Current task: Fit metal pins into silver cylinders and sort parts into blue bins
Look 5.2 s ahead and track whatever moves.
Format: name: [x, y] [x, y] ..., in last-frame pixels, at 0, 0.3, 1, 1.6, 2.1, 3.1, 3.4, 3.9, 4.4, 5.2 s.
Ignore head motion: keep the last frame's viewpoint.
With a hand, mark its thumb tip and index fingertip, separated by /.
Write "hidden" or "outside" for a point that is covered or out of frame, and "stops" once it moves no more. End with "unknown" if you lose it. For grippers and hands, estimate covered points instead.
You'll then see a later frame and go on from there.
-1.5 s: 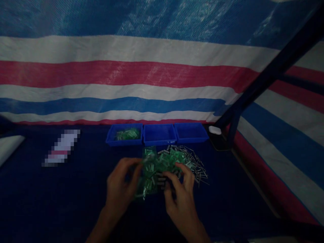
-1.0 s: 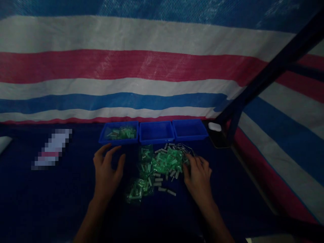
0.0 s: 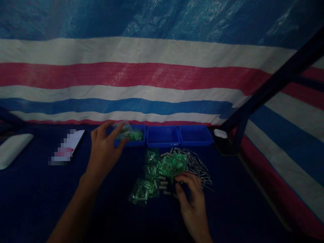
small green bag of parts: [166, 165] [166, 165] [164, 166] [164, 155] [156, 171] hidden hidden hidden hidden hidden
small green bag of parts: [151, 171] [151, 171] hidden hidden hidden [151, 173] [154, 182] [150, 176] hidden hidden
left hand: [126, 141]/[124, 128] [145, 181]/[147, 169] [159, 160]/[161, 158] [157, 163]/[159, 165] [148, 166]/[151, 169] [146, 174]/[146, 167] [141, 178]/[144, 181] [143, 176]/[148, 173] [134, 166]/[131, 156] [146, 160]/[145, 152]
right hand: [178, 185]/[176, 181] [187, 183]/[188, 174] [168, 170]/[168, 158] [176, 166]/[169, 170] [164, 180]/[152, 170] [155, 190]/[149, 189] [160, 182]/[153, 190] [162, 192]/[151, 180] [159, 205]/[154, 192] [160, 185]/[156, 180]

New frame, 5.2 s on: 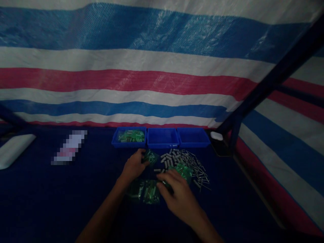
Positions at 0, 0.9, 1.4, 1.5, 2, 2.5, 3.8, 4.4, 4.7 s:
small green bag of parts: [151, 158] [147, 154] [129, 135] hidden hidden hidden hidden hidden hidden
small green bag of parts: [135, 190] [135, 190] [135, 190] [135, 190] [151, 173] [149, 162] [125, 125] [131, 135] [131, 136]
left hand: [146, 161]/[145, 153] [143, 151]/[143, 150] [119, 152]/[117, 143] [129, 177]/[130, 163] [144, 180]/[148, 187] [144, 170]/[147, 165] [121, 126]/[120, 128] [134, 140]/[133, 141] [136, 145]/[136, 143]
right hand: [160, 182]/[156, 178] [162, 170]/[153, 160] [164, 165]/[162, 157] [163, 166]/[161, 159] [155, 172]/[151, 181] [159, 178]/[149, 167] [160, 169]/[157, 164] [159, 171]/[156, 165] [150, 202]/[143, 178]

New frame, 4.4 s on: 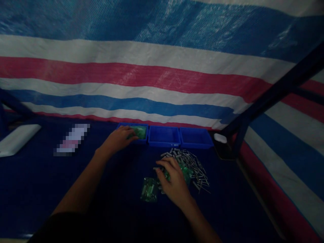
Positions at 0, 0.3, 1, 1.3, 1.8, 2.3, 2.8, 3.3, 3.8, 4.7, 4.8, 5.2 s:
small green bag of parts: [149, 190] [149, 193] [150, 162] [135, 132] [135, 131] [136, 131] [137, 130] [136, 131] [132, 135] hidden hidden hidden
small green bag of parts: hidden hidden hidden hidden [170, 177] [170, 177] [170, 177] [170, 177] [172, 174] [163, 165] [162, 163] [165, 168]
left hand: [136, 136]/[135, 137] [137, 142]/[137, 140] [149, 159]/[149, 159] [137, 131]/[138, 128] [136, 132]/[135, 129] unknown
right hand: [159, 169]/[156, 164] [147, 200]/[142, 175] [159, 177]/[151, 175] [163, 170]/[159, 165] [183, 156]/[180, 154] [176, 158]/[173, 156] [174, 159]/[171, 157] [173, 160]/[171, 158] [175, 159]/[174, 157] [170, 168]/[167, 166] [169, 168]/[164, 166] [169, 165]/[166, 167]

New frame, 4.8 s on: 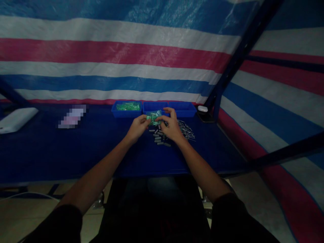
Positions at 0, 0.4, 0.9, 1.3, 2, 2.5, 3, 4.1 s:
small green bag of parts: [154, 117] [157, 118] [133, 107] [123, 104] [124, 107] hidden hidden hidden
small green bag of parts: hidden hidden hidden hidden [171, 131] [150, 123] [151, 121] hidden
left hand: [151, 118]/[151, 120] [149, 120]/[154, 120] [133, 106]/[132, 105] [118, 104]/[119, 100] [152, 122]/[152, 116] [148, 119]/[152, 123] [149, 121]/[152, 123] unknown
right hand: [160, 121]/[157, 121] [159, 117]/[157, 121] [159, 122]/[154, 117] [162, 117]/[162, 114] [171, 131]/[172, 126] [156, 125]/[154, 126] [155, 123]/[151, 120] [173, 114]/[171, 113]

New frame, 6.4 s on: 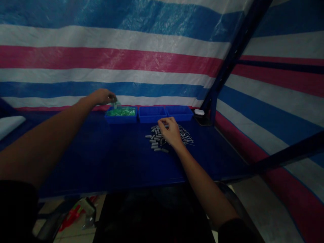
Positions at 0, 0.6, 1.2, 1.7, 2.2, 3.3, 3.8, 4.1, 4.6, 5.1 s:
small green bag of parts: [116, 105] [120, 105] [115, 108] [121, 109] [115, 111] stops
left hand: [115, 102]/[116, 101] [119, 103]/[120, 100] [112, 107]/[112, 104] [121, 107]/[122, 107] [122, 105]/[117, 101] [145, 134]/[145, 136] unknown
right hand: [159, 122]/[158, 123] [158, 124]/[157, 125] [156, 126]/[156, 126] [155, 128]/[155, 128] [181, 119]/[180, 120] [148, 134]/[147, 129] [156, 126]/[156, 127] [157, 125]/[157, 126] [160, 121]/[159, 131] [154, 127]/[153, 125]

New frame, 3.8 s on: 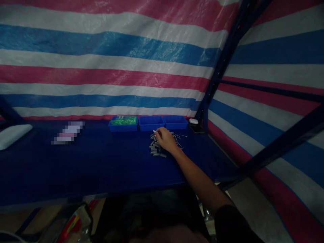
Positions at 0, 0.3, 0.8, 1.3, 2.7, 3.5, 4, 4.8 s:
silver cylinder: [154, 132] [155, 131] [157, 133] [151, 132] [156, 122] hidden hidden hidden
right hand: [156, 133]/[156, 134] [156, 132]/[156, 133] [159, 128]/[158, 137] [154, 134]/[153, 132] [156, 124]/[156, 124] [153, 134]/[150, 129] [150, 131]/[149, 129] [159, 128]/[161, 127]

